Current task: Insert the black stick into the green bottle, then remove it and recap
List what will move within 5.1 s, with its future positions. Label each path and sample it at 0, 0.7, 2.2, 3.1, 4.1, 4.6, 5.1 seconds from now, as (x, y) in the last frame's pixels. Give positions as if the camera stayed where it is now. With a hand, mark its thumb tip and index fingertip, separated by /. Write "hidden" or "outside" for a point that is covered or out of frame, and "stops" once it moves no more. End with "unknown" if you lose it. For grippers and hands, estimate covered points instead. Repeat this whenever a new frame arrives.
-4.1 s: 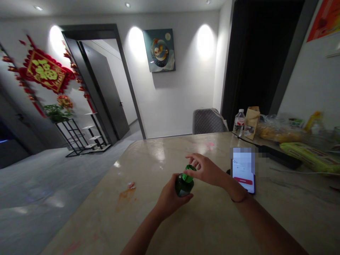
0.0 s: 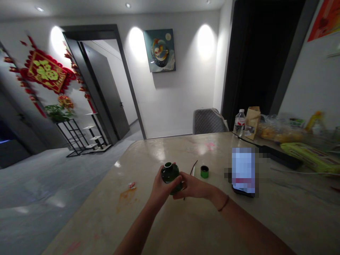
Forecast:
thin black stick: (191, 172) (191, 172) (191, 172) (185, 180) (186, 186) (190, 182) (185, 161)
left hand: (180, 177)/(173, 166) (178, 176)/(170, 163) (157, 173)/(167, 172) (159, 174)/(167, 174) stops
right hand: (174, 200)/(171, 181) (169, 192)/(168, 173) (173, 182)/(173, 169) (189, 176)/(187, 176) (188, 179)/(189, 176) (185, 176)/(187, 177) (188, 156)/(187, 154)

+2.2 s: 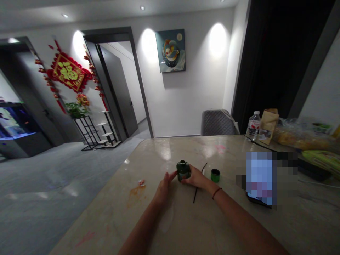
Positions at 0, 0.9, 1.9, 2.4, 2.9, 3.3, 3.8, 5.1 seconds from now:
thin black stick: (198, 183) (199, 181) (198, 187) (202, 184) (198, 162) (203, 149) (194, 155) (177, 158)
short white stick: (203, 173) (203, 173) (203, 173) (203, 173) (203, 173) (203, 173) hidden (192, 158)
right hand: (182, 182)/(182, 168) (199, 177)/(197, 177) (198, 180)/(199, 177) (195, 177)/(196, 178) (199, 157)/(198, 155) (201, 150)/(204, 150) (190, 157)/(192, 158) (194, 157)/(195, 146)

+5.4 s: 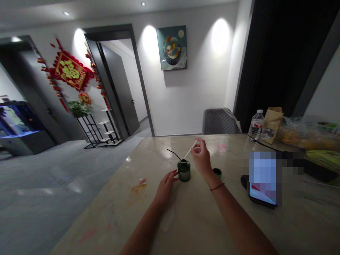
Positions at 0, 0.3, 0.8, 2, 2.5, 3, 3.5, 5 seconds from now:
dark green bottle: (184, 171) (184, 171) (184, 171) (184, 171) (184, 171) (184, 170) (184, 170) (189, 159)
thin black stick: (178, 157) (178, 157) (178, 157) (184, 150) (185, 153) (185, 151) (185, 151) (190, 143)
short white stick: (190, 150) (187, 153) hidden (183, 160) (183, 160) hidden hidden hidden
right hand: (193, 149)/(194, 139) (189, 154)/(187, 142) (185, 158)/(182, 156) (183, 154)/(182, 155) (184, 155)/(183, 153) (181, 174)/(182, 159) (183, 181)/(184, 168) (189, 167)/(189, 159)

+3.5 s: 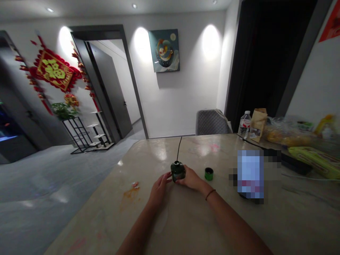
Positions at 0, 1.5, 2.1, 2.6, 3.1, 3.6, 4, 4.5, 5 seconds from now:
dark green bottle: (178, 172) (183, 161) (188, 159) stops
thin black stick: (178, 153) (183, 145) (188, 143) stops
left hand: (167, 174)/(173, 173) (164, 174)/(172, 178) (164, 175)/(172, 179) (165, 175)/(172, 180) (169, 178)/(173, 182) (172, 180)/(175, 186) (171, 179)/(172, 163) (173, 179)/(175, 186) (174, 184)/(167, 196)
right hand: (177, 182)/(178, 169) (182, 169)/(183, 161) (186, 166)/(187, 158) (187, 166)/(188, 158) (189, 168)/(193, 153) (197, 181)/(195, 159) (212, 176)/(195, 162) (197, 167)/(195, 160) (189, 151)/(186, 150)

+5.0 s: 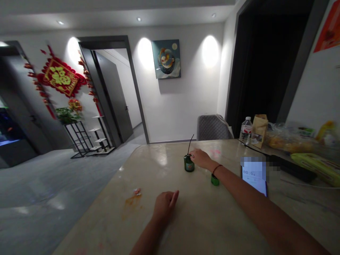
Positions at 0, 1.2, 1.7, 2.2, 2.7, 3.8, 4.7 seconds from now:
thin black stick: (189, 149) (186, 152) (185, 152) (188, 144) (200, 169) (200, 181) (200, 181)
right hand: (191, 157)/(189, 156) (189, 153)/(188, 154) (189, 153)/(187, 155) (188, 145)/(188, 146) (197, 163)/(199, 164) (189, 153)/(187, 154) (200, 158)/(198, 159)

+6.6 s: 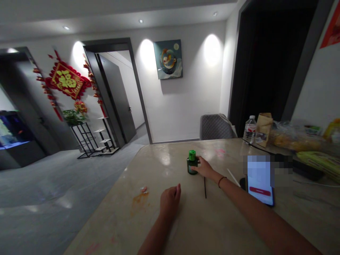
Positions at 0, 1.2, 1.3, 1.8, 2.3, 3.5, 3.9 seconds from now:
dark green bottle: (192, 166) (190, 186) (191, 186) (191, 185) (194, 176) stops
shiny green bottle cap: (192, 155) (190, 172) (191, 173) (191, 172) (194, 164) stops
short white stick: (233, 177) (233, 177) (230, 177) (217, 174) (203, 171) (201, 177) (204, 175)
left hand: (179, 185)/(178, 199) (189, 196)/(186, 184) (189, 196)/(185, 184) (190, 195)/(185, 184) (183, 188)/(181, 189) (185, 192)/(182, 197) (184, 188)/(179, 193)
right hand: (192, 168)/(194, 158) (211, 167)/(210, 168) (218, 173)/(217, 170) (213, 179)/(209, 178) (205, 182)/(200, 178) (202, 184)/(199, 187) (207, 180)/(203, 177)

